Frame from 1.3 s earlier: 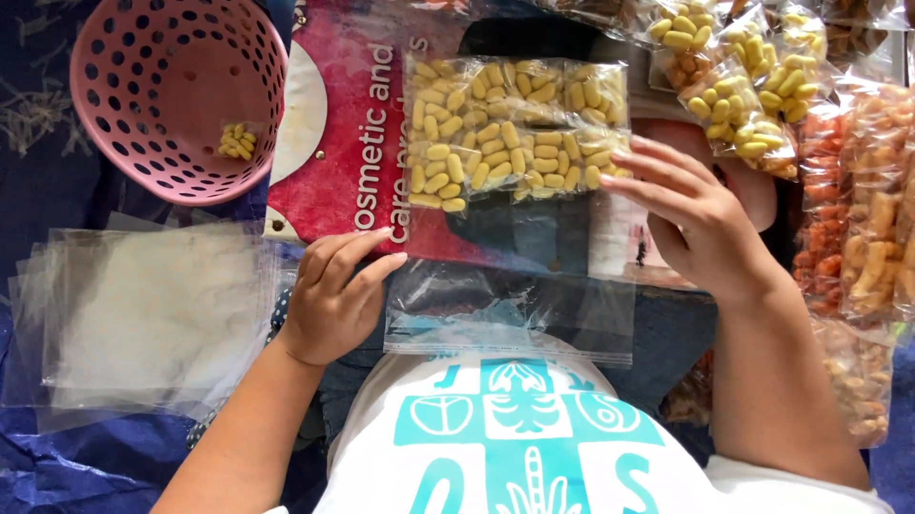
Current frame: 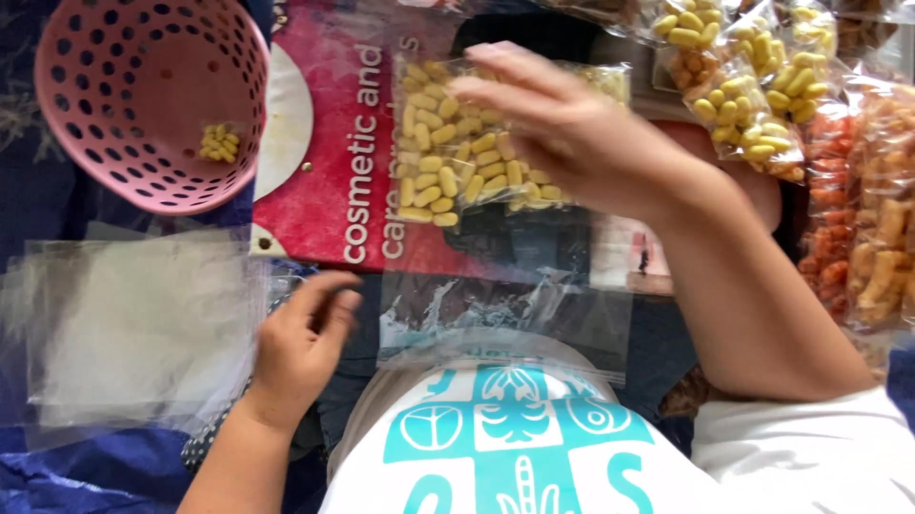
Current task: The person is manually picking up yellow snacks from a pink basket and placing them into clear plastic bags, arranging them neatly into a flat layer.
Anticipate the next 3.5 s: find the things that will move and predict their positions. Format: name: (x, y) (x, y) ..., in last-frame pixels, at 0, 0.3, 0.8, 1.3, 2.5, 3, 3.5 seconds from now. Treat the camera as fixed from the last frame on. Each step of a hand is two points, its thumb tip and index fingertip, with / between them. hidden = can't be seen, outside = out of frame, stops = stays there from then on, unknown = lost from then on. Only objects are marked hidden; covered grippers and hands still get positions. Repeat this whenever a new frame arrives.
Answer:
clear plastic bag of yellow snacks: (506, 193) (506, 193) (518, 182) (514, 149) stops
left hand: (350, 301)/(354, 287) (381, 273)/(412, 251) (392, 251)/(423, 227) (392, 168)/(390, 180) (402, 155)/(422, 132) (434, 152)/(469, 115) (399, 182)/(424, 103)
right hand: (515, 131)/(461, 89) (659, 241)/(624, 229) (677, 241)/(624, 231) (654, 180)/(642, 196) (641, 167)/(630, 161) (551, 170)/(543, 101) (651, 158)/(614, 132)

